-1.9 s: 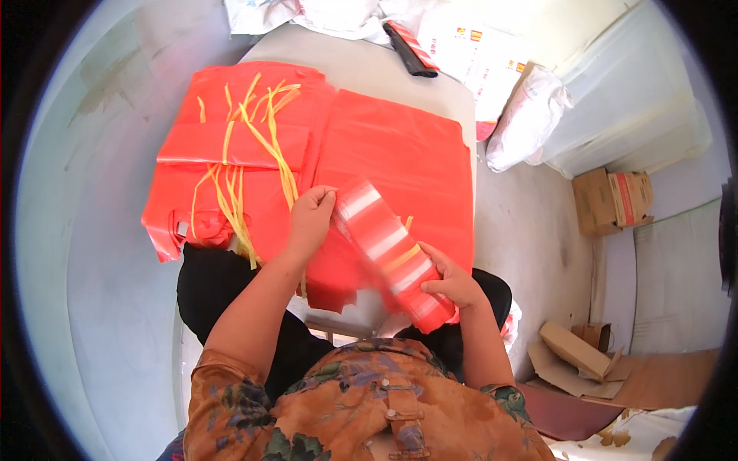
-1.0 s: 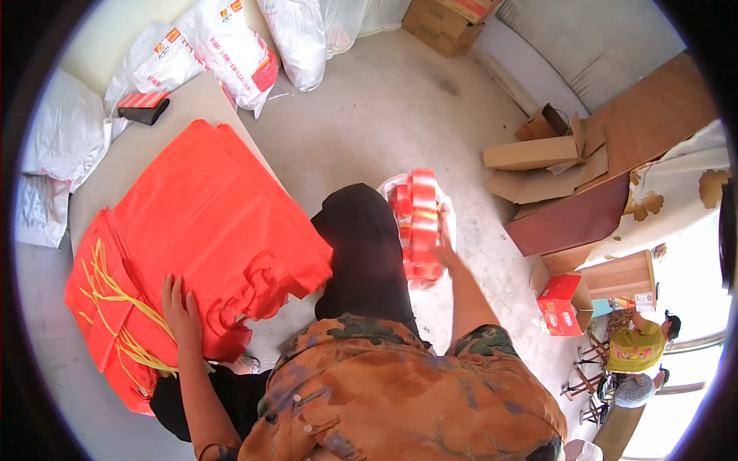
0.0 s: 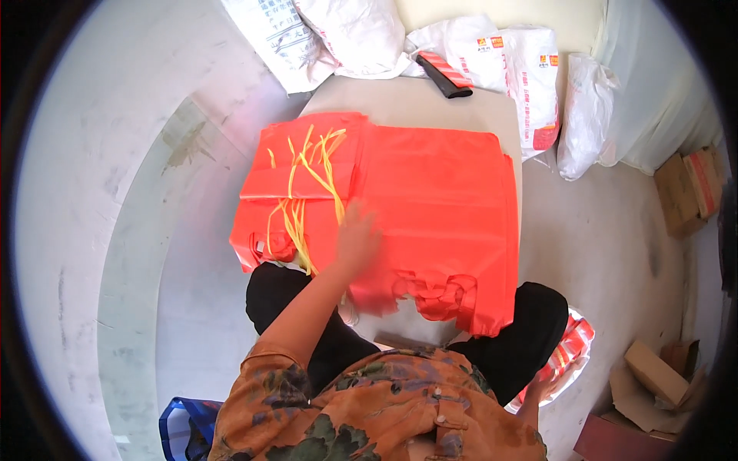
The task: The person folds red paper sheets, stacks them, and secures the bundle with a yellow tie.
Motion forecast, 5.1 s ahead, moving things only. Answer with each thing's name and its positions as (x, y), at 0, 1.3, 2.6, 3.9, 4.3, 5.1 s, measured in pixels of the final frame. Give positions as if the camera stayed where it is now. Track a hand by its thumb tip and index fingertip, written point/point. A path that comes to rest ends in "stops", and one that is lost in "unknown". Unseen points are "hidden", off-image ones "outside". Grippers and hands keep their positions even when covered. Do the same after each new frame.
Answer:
tied red bag bundle: (294, 181) (294, 181) (328, 174) (550, 360) (558, 357) (562, 351)
bunch of yellow ties: (303, 202) (289, 210) (293, 207) (286, 190) (295, 186) (296, 200)
left hand: (380, 229)/(375, 210) (308, 207)/(289, 195) (307, 211)/(302, 203) (284, 203)/(279, 191) (296, 206)/(291, 195) (338, 216)/(340, 196)
right hand: (538, 373)/(554, 369) (583, 323)/(595, 319) (391, 190)/(394, 176) (522, 387)/(541, 387) (566, 351)/(581, 347) (444, 272)/(439, 263)

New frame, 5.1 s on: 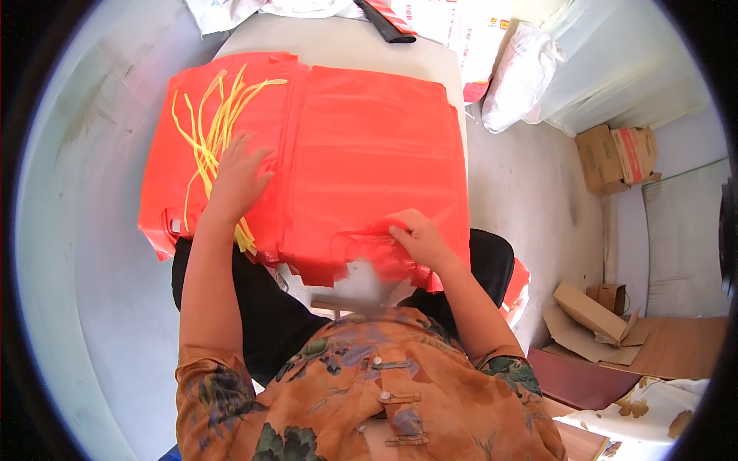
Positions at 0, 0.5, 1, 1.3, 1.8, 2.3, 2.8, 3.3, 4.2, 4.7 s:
left hand: (265, 175)/(267, 150) (304, 177)/(295, 162) (300, 184)/(287, 174) (298, 188)/(308, 187) (297, 261)/(295, 249) (342, 199)/(340, 175) (354, 199)/(357, 181) (365, 231)/(368, 212) (363, 221)/(355, 219) (359, 227)/(353, 224)
right hand: (393, 229)/(386, 219) (402, 202)/(391, 202) (399, 202)/(386, 200) (397, 199)/(385, 198) (376, 236)/(368, 227) (379, 247)/(370, 237) (380, 243)/(378, 235) (379, 224)/(375, 221) (452, 196)/(459, 180) (452, 226)/(454, 209)

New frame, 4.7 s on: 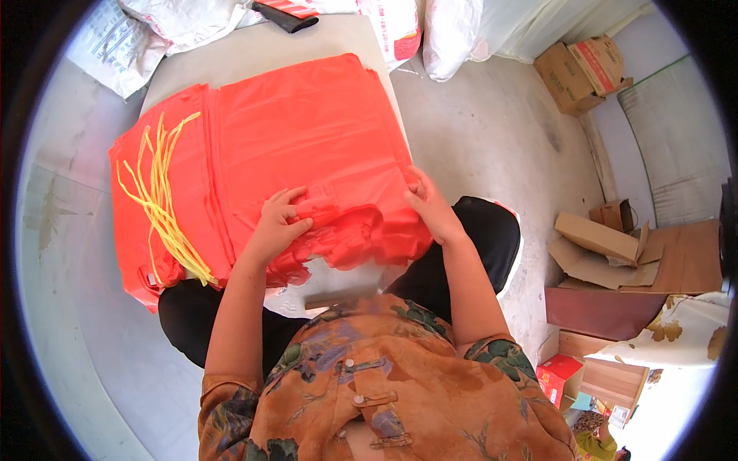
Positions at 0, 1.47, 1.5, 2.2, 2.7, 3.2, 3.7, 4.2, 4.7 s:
left hand: (310, 223)/(304, 222) (320, 235)/(314, 228) (321, 235)/(314, 228) (320, 217)/(312, 212) (315, 207)/(308, 201) (315, 228)/(312, 205) (301, 221)/(307, 200) (266, 215)/(261, 195) (265, 206)/(256, 185)
right hand: (405, 192)/(405, 173) (347, 180)/(341, 186) (345, 183)/(340, 188) (335, 197)/(330, 183) (341, 212)/(331, 194) (345, 216)/(327, 195) (345, 207)/(326, 190) (346, 180)/(342, 179) (336, 179)/(327, 159)

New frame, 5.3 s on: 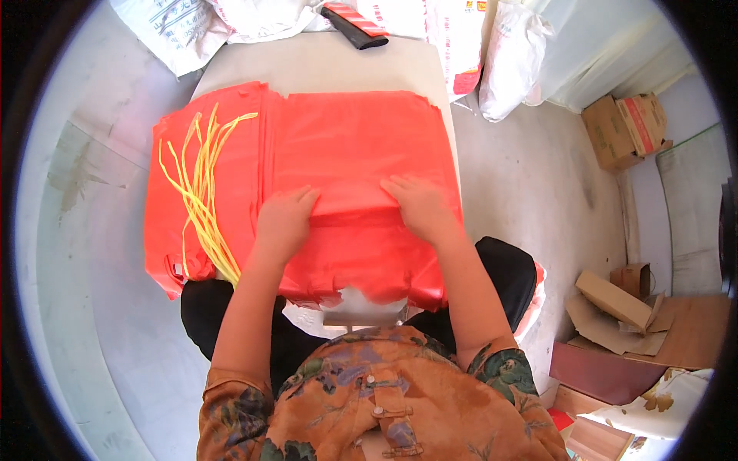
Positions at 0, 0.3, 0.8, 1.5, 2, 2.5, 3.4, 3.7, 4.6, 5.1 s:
sheaf of red plastic bags: (357, 173) (360, 202) (351, 199) (362, 195) (361, 193) (366, 193) (340, 210) (343, 216) stops
single yellow tie: hidden hidden hidden hidden hidden hidden hidden hidden (191, 222) (232, 230)
left hand: (304, 212)/(313, 193) (304, 244)/(314, 227) (288, 220)/(283, 204) (309, 238)/(317, 209) (315, 200)/(304, 163) (331, 222)/(340, 194) (330, 258)/(319, 224) (336, 279)/(318, 230) (191, 245)/(184, 241) (244, 230)/(249, 233)
right hand: (404, 205)/(386, 184) (416, 232)/(394, 215) (402, 192)/(402, 182) (412, 223)/(395, 197) (414, 184)/(412, 164) (395, 213)/(380, 190) (363, 211)/(382, 180) (350, 226)/(370, 184) (352, 235)/(366, 189) (358, 224)/(372, 183)

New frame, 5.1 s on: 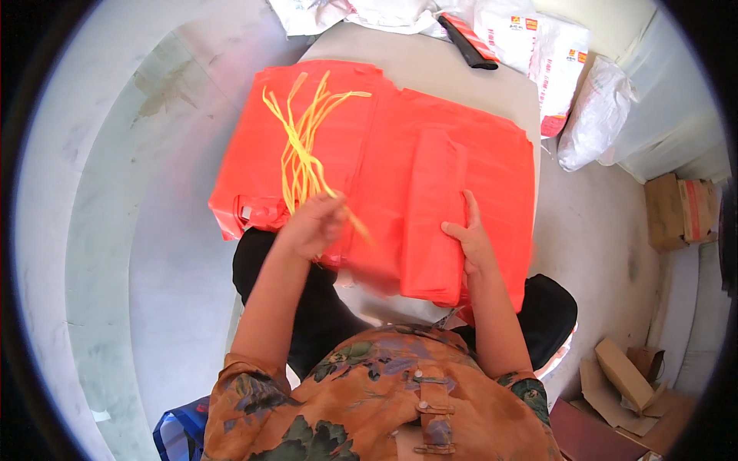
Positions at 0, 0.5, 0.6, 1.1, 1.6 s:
single yellow tie: (325, 190) (370, 208) (380, 212) (456, 230) (451, 221)
left hand: (338, 194)/(341, 199) (410, 214)/(423, 223) (413, 220)/(423, 224) (387, 200)/(388, 203) (440, 229)/(445, 226)
right hand: (443, 224)/(462, 192) (446, 224)/(455, 204) (452, 226)/(459, 205) (492, 234)/(491, 233) (449, 204)/(442, 180)

